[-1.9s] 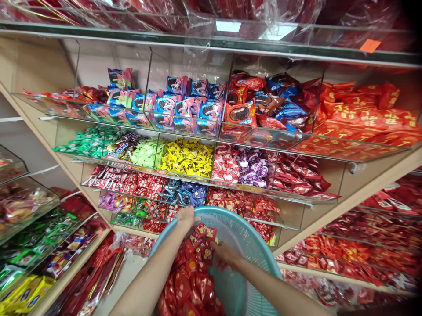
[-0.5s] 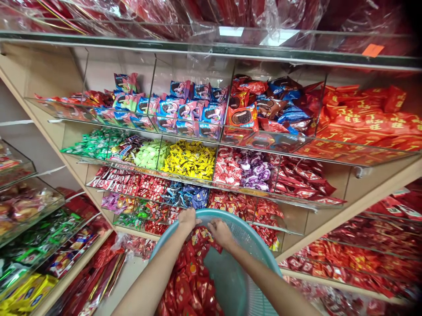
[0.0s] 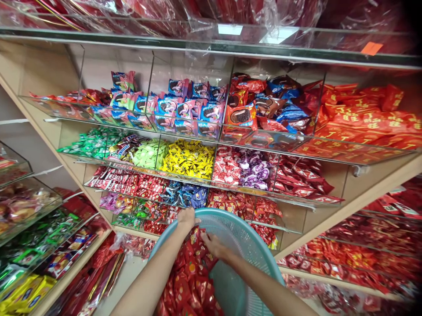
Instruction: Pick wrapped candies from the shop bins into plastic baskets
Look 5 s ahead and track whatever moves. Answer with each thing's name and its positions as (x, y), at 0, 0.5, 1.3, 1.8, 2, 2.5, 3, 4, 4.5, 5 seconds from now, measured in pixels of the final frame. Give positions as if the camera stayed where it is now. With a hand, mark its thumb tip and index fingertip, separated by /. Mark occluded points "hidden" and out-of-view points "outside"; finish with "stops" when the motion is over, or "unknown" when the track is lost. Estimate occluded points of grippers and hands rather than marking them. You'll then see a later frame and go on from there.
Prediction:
teal plastic basket of red candies: (216, 269) (215, 265) (211, 258) (211, 257) (211, 257) (210, 258) (208, 260) (214, 263) (211, 255) (212, 251)
red wrapped candy packets: (205, 238) (233, 209) (221, 200) (219, 199) (219, 200) (213, 201) hidden hidden hidden hidden
right hand: (203, 232)/(202, 240) (229, 205)/(235, 203) (218, 202)/(219, 199) (216, 206)/(218, 195) (217, 201)/(220, 194) (208, 198)/(212, 198) unknown

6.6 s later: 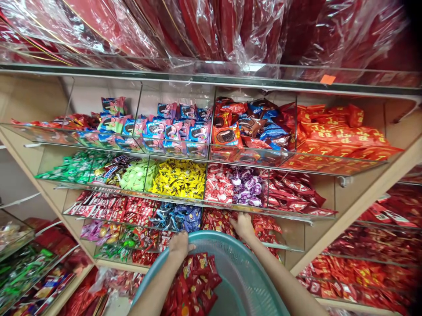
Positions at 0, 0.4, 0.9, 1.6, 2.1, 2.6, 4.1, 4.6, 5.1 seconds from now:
teal plastic basket of red candies: hidden (210, 281) (210, 285) (211, 288) (213, 293) (215, 298) (214, 304) stops
red wrapped candy packets: hidden hidden hidden hidden hidden hidden (209, 245) (209, 246) (220, 226)
right hand: (231, 217)/(237, 212) (223, 220)/(234, 210) (227, 217)/(232, 210) (239, 222)/(235, 213) (243, 216)/(239, 213) (243, 215)/(241, 214) (211, 246)/(206, 240) (211, 250)/(203, 241) (219, 227)/(216, 222)

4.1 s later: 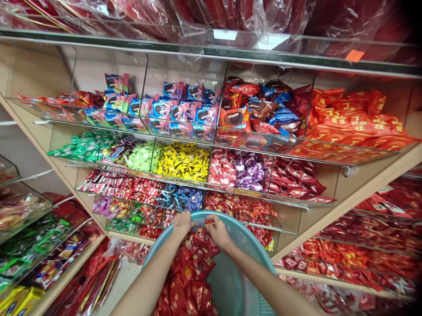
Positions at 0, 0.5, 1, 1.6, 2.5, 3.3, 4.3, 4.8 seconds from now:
red wrapped candy packets: (210, 223) (209, 224) (221, 207) (235, 206) (234, 205) (238, 206) hidden hidden
right hand: (211, 223)/(207, 219) (211, 226)/(204, 219) (219, 208)/(217, 203) (224, 213)/(235, 202) (229, 213)/(235, 204) (238, 210)/(236, 209) (234, 212)/(230, 212) (207, 223)/(207, 220)

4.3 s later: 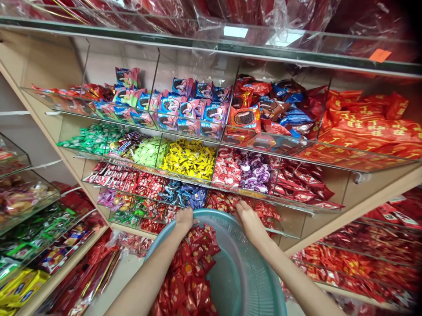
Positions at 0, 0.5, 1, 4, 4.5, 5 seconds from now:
red wrapped candy packets: hidden (213, 222) (213, 225) (238, 208) (233, 203) (232, 202)
right hand: (237, 212)/(233, 211) (209, 221)/(209, 218) (211, 221)/(213, 223) (235, 208)/(239, 210) (231, 197)/(233, 202) (229, 199)/(232, 198)

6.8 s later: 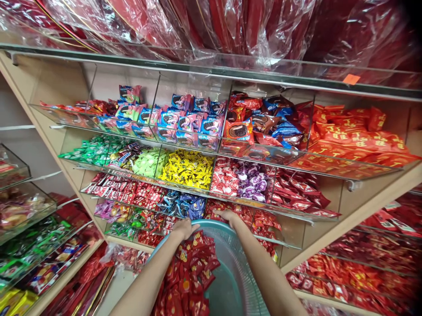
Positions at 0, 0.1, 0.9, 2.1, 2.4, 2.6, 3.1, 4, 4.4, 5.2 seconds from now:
teal plastic basket of red candies: (210, 273) (210, 273) (217, 283) (213, 280) (213, 280) (212, 280) (202, 280) (211, 280) stops
red wrapped candy packets: hidden hidden hidden (192, 230) (193, 230) (194, 228) (217, 225) (199, 223) (200, 225) (192, 226)
left hand: (200, 224)/(190, 225) (200, 224)/(190, 225) (202, 225)/(191, 225) (190, 224)/(191, 227) stops
right hand: (212, 210)/(217, 212) (214, 209)/(218, 213) (237, 211)/(232, 216) (187, 235)/(191, 229) (188, 235)/(191, 230) (188, 231)/(190, 226) (215, 215)/(215, 216) (193, 226)/(195, 223) (197, 227)/(203, 229) (189, 229)/(192, 230)

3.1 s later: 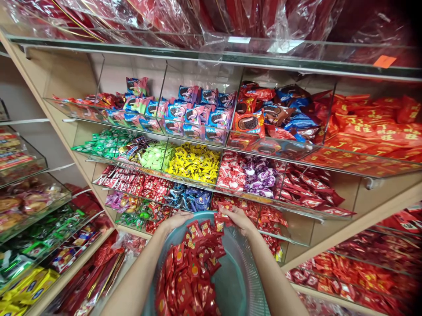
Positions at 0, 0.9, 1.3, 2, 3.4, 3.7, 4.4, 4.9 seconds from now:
teal plastic basket of red candies: (207, 269) (216, 270) (216, 269) (216, 270) (205, 259) (208, 262) (216, 268) (217, 267)
red wrapped candy packets: (222, 219) (204, 216) (205, 218) (197, 218) (228, 202) hidden hidden hidden
red wrapped candy packets: hidden hidden hidden hidden hidden hidden (200, 216) (198, 226)
right hand: (220, 209)/(221, 210) (199, 218)/(200, 216) (202, 220)/(208, 221) (194, 221)/(197, 222) (222, 205)/(228, 201) (226, 204)/(227, 203) (199, 219)/(199, 218) (195, 229)/(195, 231)

